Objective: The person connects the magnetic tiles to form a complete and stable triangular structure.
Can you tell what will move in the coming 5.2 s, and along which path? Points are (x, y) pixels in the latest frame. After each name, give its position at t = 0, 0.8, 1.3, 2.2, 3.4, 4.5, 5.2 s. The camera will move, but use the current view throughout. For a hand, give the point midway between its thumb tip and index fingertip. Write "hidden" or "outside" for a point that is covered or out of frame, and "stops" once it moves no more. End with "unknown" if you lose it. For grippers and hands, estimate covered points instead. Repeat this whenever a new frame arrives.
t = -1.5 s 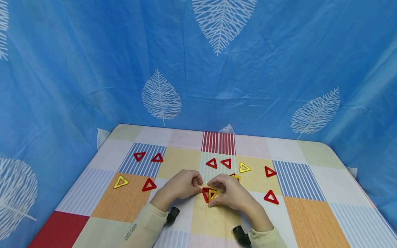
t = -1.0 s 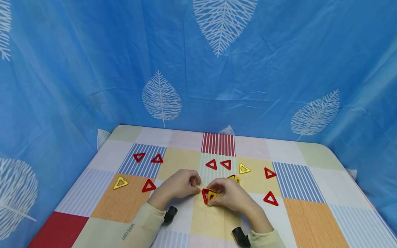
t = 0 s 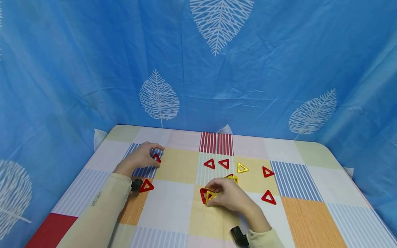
red triangular magnetic tile: (156, 158) (159, 160) (160, 160) (162, 160) (202, 190) (202, 189) (205, 189)
left hand: (163, 158) (161, 163) (160, 163) (165, 164) (203, 195) (206, 196) (203, 193)

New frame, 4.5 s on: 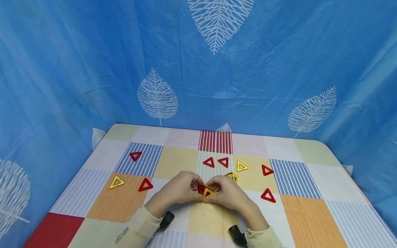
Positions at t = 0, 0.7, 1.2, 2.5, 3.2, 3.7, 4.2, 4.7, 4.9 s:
red triangular magnetic tile: (202, 189) (205, 189) (206, 189) (210, 189) stops
red triangular magnetic tile: (146, 185) (146, 185) hidden (147, 185) (147, 185) (156, 176) (180, 184) (191, 192) (192, 192)
left hand: (205, 195) (203, 193) (180, 184) (149, 186) (147, 187) (157, 177) (182, 186) (193, 193) (193, 193)

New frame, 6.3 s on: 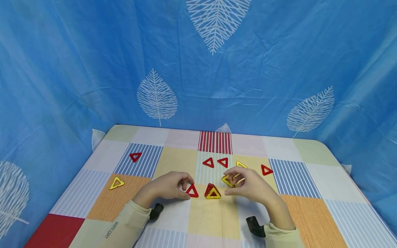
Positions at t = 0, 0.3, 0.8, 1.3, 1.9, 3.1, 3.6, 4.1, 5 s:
red triangular magnetic tile: (267, 196) (267, 196) (267, 196) (267, 196) (267, 197) (260, 191) (248, 183) (236, 181) (214, 182)
right hand: (226, 186) (244, 182) (264, 192) (267, 199) (267, 200) (258, 196) (248, 187) (236, 183) (214, 184)

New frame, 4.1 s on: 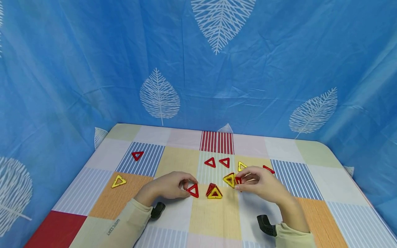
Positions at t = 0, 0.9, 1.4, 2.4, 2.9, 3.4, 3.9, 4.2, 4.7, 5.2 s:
red triangular magnetic tile: (238, 181) (217, 182) (204, 186) (202, 188) stops
right hand: (238, 184) (216, 184) (203, 189) (200, 191) (200, 191) (201, 193) stops

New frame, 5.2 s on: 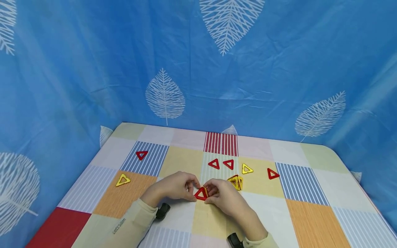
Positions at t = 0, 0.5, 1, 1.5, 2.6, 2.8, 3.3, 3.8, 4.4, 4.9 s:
red triangular magnetic tile: (141, 155) (141, 155) (141, 155) (141, 155) (154, 152) (162, 154) (189, 175) (198, 187) (199, 189) (199, 191)
left hand: (198, 196) (196, 190) (175, 159) (148, 153) (157, 155) (166, 158) (190, 180) (198, 192) stops

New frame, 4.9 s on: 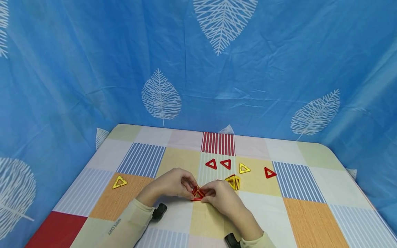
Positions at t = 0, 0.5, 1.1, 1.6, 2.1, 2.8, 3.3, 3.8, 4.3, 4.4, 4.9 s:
yellow triangular magnetic tile: (120, 183) (120, 183) (120, 183) (120, 183) (120, 183) (120, 183) (120, 183) (120, 183) (126, 180) (131, 178) (168, 178)
left hand: (196, 195) (194, 194) (193, 190) (195, 193) (196, 194) (176, 180) (142, 179) (126, 182) (129, 182) (134, 181) (171, 181)

